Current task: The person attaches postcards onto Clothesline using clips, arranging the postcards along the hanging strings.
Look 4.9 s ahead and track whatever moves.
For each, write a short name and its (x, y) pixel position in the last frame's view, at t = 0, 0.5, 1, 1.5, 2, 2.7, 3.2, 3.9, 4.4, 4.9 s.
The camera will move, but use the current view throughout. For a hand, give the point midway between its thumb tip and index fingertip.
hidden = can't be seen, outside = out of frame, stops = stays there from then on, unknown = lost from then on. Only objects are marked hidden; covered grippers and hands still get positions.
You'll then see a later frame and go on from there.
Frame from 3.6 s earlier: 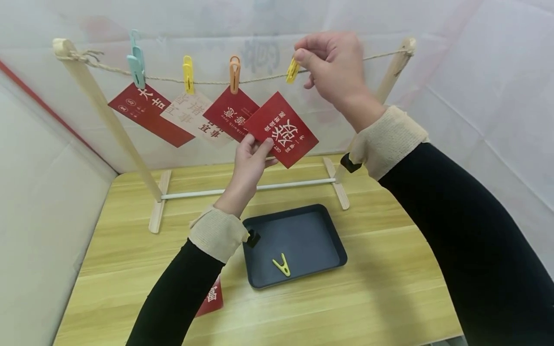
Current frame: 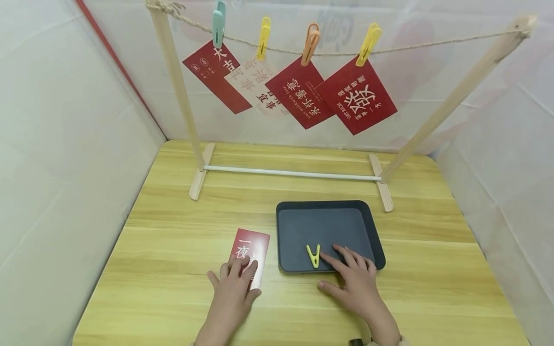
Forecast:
red postcard reading 一夜暴富: (248, 257) (258, 257) (262, 272) (254, 279) (250, 268) (256, 261) (264, 261) (267, 249) (278, 248) (314, 243)
yellow clothespin: (314, 257) (314, 257) (314, 257) (314, 256) (314, 258) (317, 258) (332, 253) (349, 245) (357, 242) (374, 232)
left hand: (261, 280) (262, 274) (252, 287) (243, 268) (230, 252) (229, 259) (229, 262) (229, 254) (234, 253) (254, 241)
right hand: (324, 272) (324, 264) (309, 267) (315, 264) (313, 259) (316, 267) (330, 252) (353, 244) (362, 243) (380, 234)

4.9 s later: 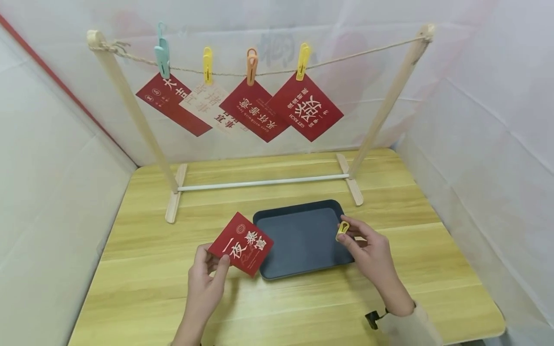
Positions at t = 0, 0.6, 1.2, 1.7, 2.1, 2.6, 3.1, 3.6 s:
red postcard reading 一夜暴富: (241, 244) (254, 231) (272, 209) (296, 193) (305, 176) (320, 161) (332, 141) (337, 121)
yellow clothespin: (342, 230) (352, 213) (358, 185) (366, 161) (371, 132) (376, 101) (376, 73) (380, 41)
left hand: (226, 255) (239, 239) (256, 215) (279, 197) (292, 178) (304, 160) (314, 145) (319, 128)
right hand: (346, 231) (354, 216) (363, 185) (369, 160) (377, 127) (386, 91) (391, 53) (397, 21)

